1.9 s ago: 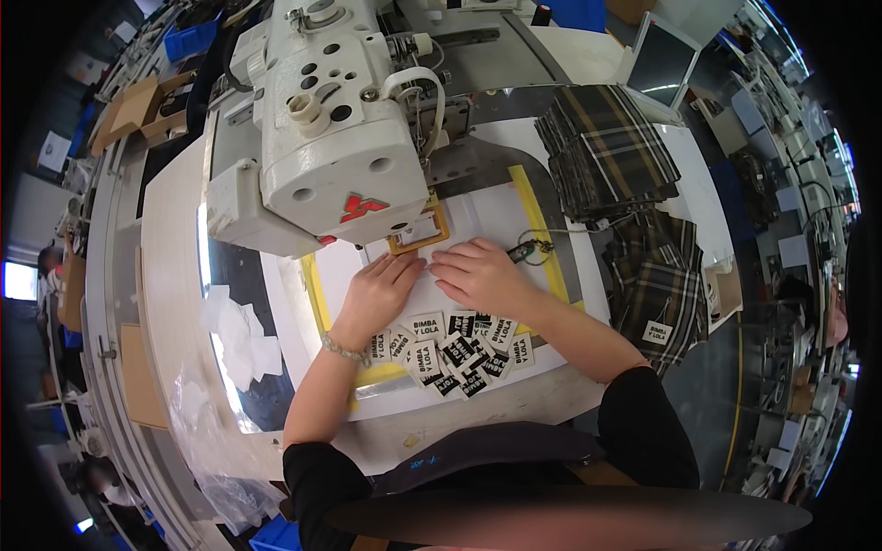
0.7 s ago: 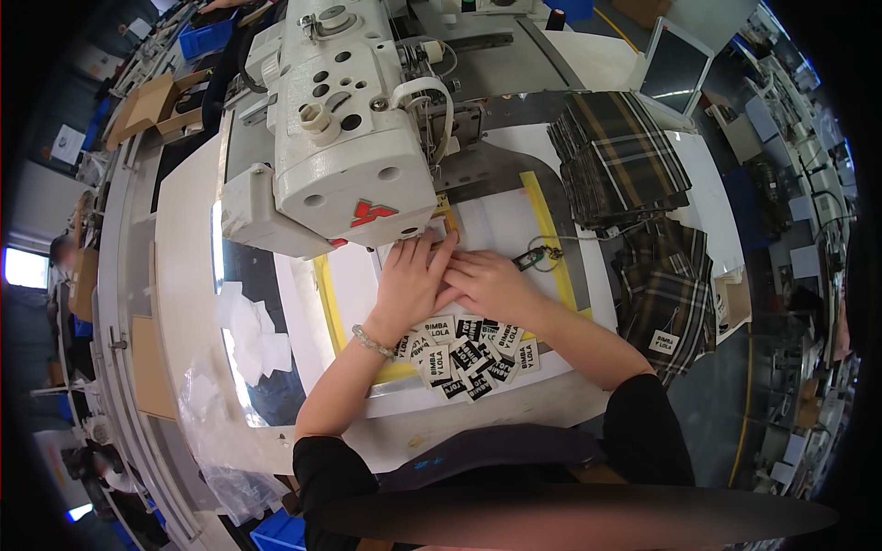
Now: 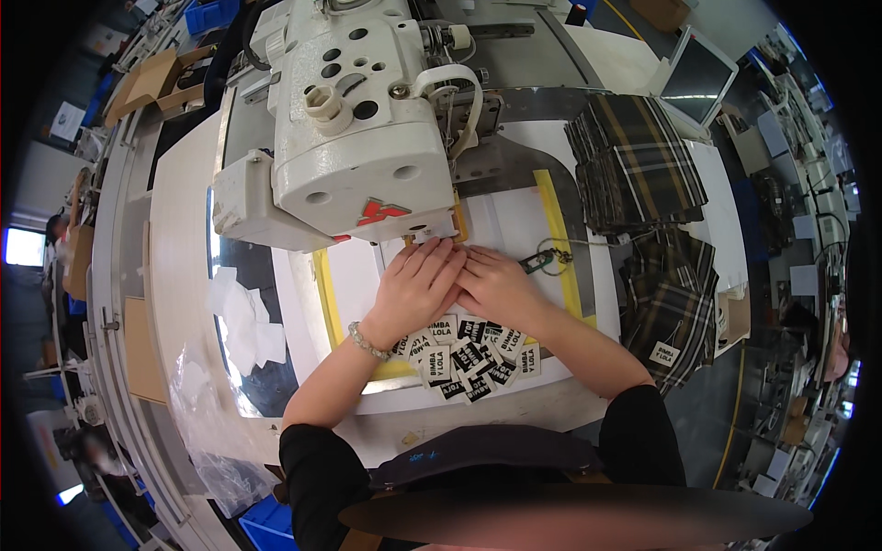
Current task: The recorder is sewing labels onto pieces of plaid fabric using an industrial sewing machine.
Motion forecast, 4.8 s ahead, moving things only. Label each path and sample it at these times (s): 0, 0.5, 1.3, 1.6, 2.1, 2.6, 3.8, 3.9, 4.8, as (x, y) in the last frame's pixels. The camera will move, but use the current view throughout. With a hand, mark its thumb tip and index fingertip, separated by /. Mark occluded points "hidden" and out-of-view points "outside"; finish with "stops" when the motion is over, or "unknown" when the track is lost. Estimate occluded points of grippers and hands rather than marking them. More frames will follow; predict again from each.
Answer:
left hand: (453, 283)/(459, 252) (450, 279)/(457, 242) (451, 274)/(452, 231) (454, 276)/(460, 236) (446, 280)/(455, 253) (403, 340)/(407, 335) (480, 435)/(480, 437) (473, 429)/(473, 431) (581, 285)/(596, 285)
right hand: (457, 292)/(453, 268) (459, 289)/(453, 265) (454, 287)/(444, 263) (455, 288)/(448, 271) (454, 296)/(447, 287) (461, 276)/(454, 273) (584, 423)/(580, 427) (615, 394)/(611, 390) (687, 331)/(694, 324)

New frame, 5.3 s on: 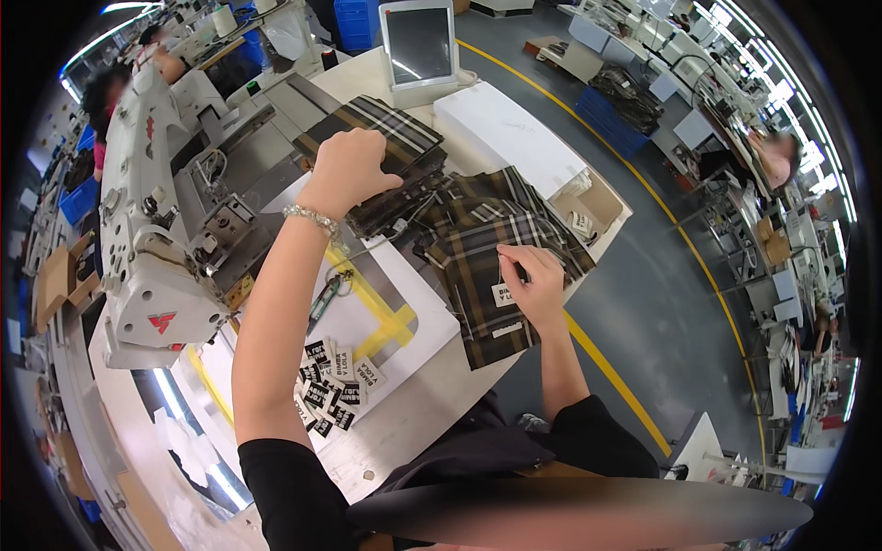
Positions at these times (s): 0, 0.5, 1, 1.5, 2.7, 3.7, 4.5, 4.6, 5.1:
plaid fabric piece: (393, 138) (388, 143) (386, 143) (378, 160) (344, 254) (297, 276) (279, 327) (278, 327) (283, 322)
left hand: (391, 179)/(371, 163) (384, 187)/(366, 169) (371, 179)/(362, 169) (347, 144)/(343, 142) (311, 320)/(317, 306) (283, 346)/(282, 323) (260, 367)/(257, 350) (260, 368)/(257, 350) (268, 366)/(264, 352)
right hand: (504, 258)/(503, 251) (421, 198)/(413, 182) (415, 200)/(399, 178) (423, 185)/(429, 136) (410, 292)/(380, 275) (365, 286)/(333, 276) (327, 297)/(297, 300) (329, 294)/(298, 298) (337, 290)/(312, 293)

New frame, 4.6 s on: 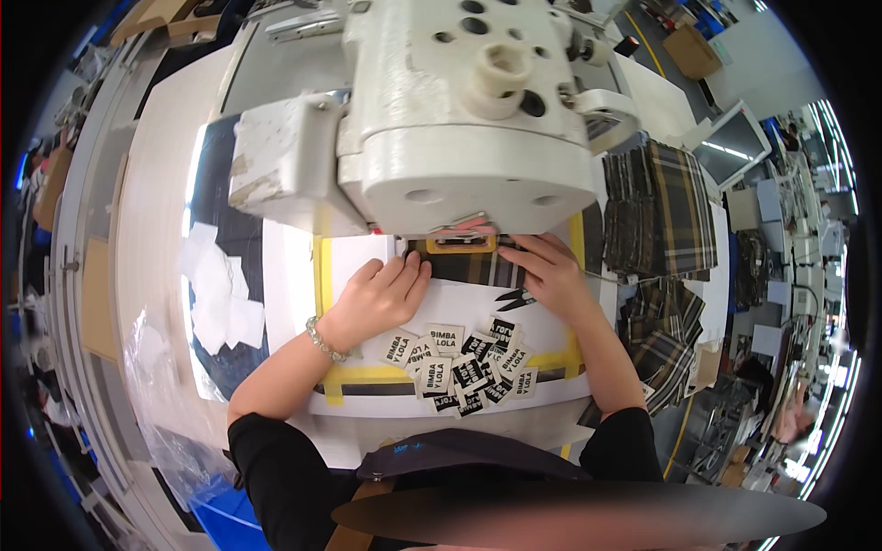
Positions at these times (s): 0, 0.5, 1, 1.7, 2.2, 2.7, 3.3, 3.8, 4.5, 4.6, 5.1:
left hand: (402, 282)/(418, 263) (415, 287)/(424, 271) (416, 289)/(423, 269) (433, 313)/(446, 290) (433, 318)/(449, 295) (424, 311)/(439, 289) (420, 311)/(438, 289) unknown
right hand: (527, 268)/(505, 251) (538, 274)/(518, 257) (529, 268)/(513, 253) (529, 275)/(510, 259) (527, 273)/(509, 259) (516, 281)/(507, 266) (510, 286)/(513, 281) (517, 270)/(518, 260) (516, 257)/(514, 243) stops

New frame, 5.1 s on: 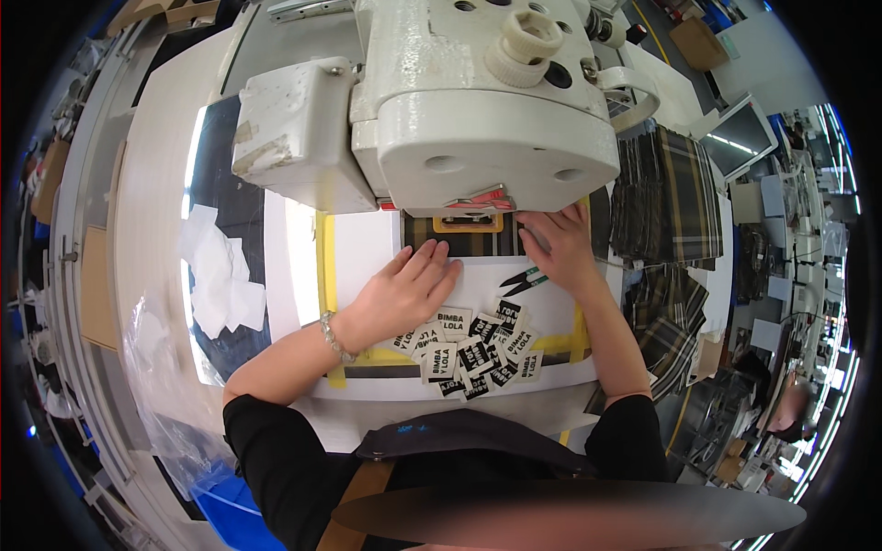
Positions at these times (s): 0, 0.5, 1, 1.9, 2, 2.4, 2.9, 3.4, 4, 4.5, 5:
left hand: (429, 287)/(453, 260) (431, 285)/(454, 259) (439, 269)/(427, 229) (439, 264)/(427, 221) (438, 264)/(430, 222) (427, 269)/(421, 225) (427, 270)/(416, 235) (424, 270)/(412, 232) stops

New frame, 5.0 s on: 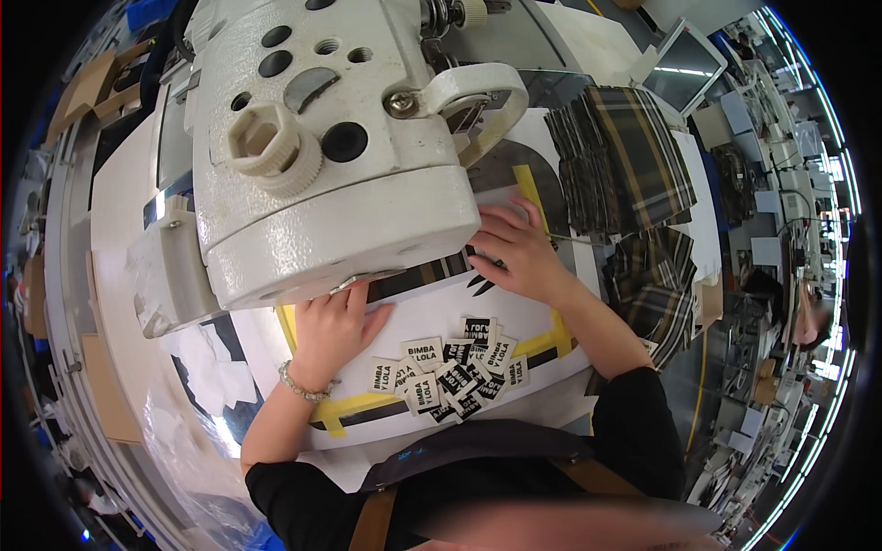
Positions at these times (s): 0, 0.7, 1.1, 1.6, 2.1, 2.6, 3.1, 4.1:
plaid fabric piece: (416, 277) (412, 269) (410, 267) (408, 256) stops
white BIMBA Y LOLA label: (500, 354) (500, 354) (500, 354) (500, 354) (495, 351) (496, 349) (468, 391) (466, 390)
left hand: (382, 305)/(362, 270) (382, 302)/(361, 267) (382, 300)/(362, 265) (380, 291)/(360, 259) (381, 286)/(360, 254) (372, 294)/(358, 263) (453, 397)/(457, 368) (437, 387)/(447, 382)
right hand: (475, 262)/(461, 239) (471, 256)/(457, 226) (471, 259)/(461, 243) (467, 256)/(460, 245) (483, 336)/(484, 325) (492, 329)/(489, 325) (480, 386)/(478, 385) (473, 367)/(464, 352)

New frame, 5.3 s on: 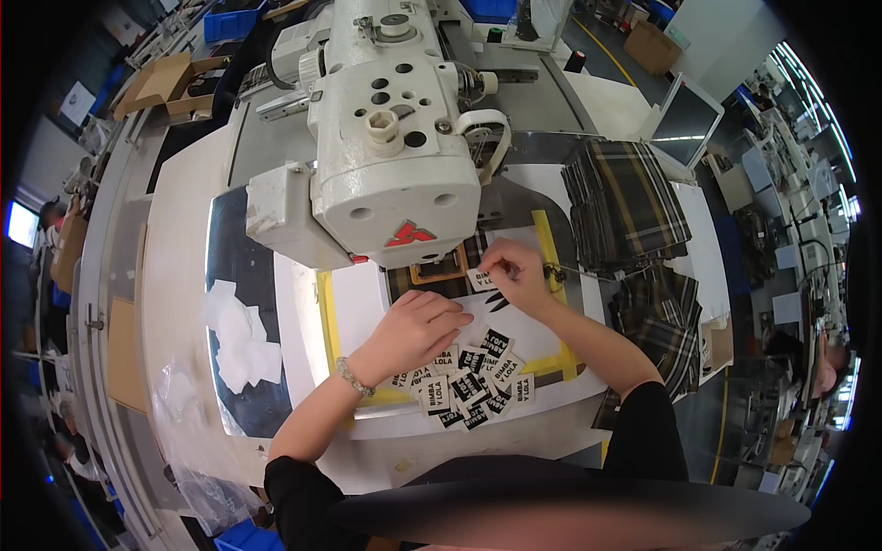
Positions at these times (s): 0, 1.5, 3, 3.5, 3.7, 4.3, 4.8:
white BIMBA Y LOLA label: (481, 280) (465, 329) hidden hidden hidden hidden hidden
left hand: (452, 333)/(466, 316) (436, 338)/(450, 333) (423, 313)/(427, 308) (434, 317)/(442, 293) (434, 315)/(441, 294) (437, 320)/(443, 300) (437, 318)/(435, 288)
right hand: (488, 268)/(481, 267) (449, 315)/(434, 306) (453, 283)/(446, 274) (448, 277)/(441, 269) (446, 281)/(439, 276) (449, 277)/(441, 273) (461, 287)/(448, 277)

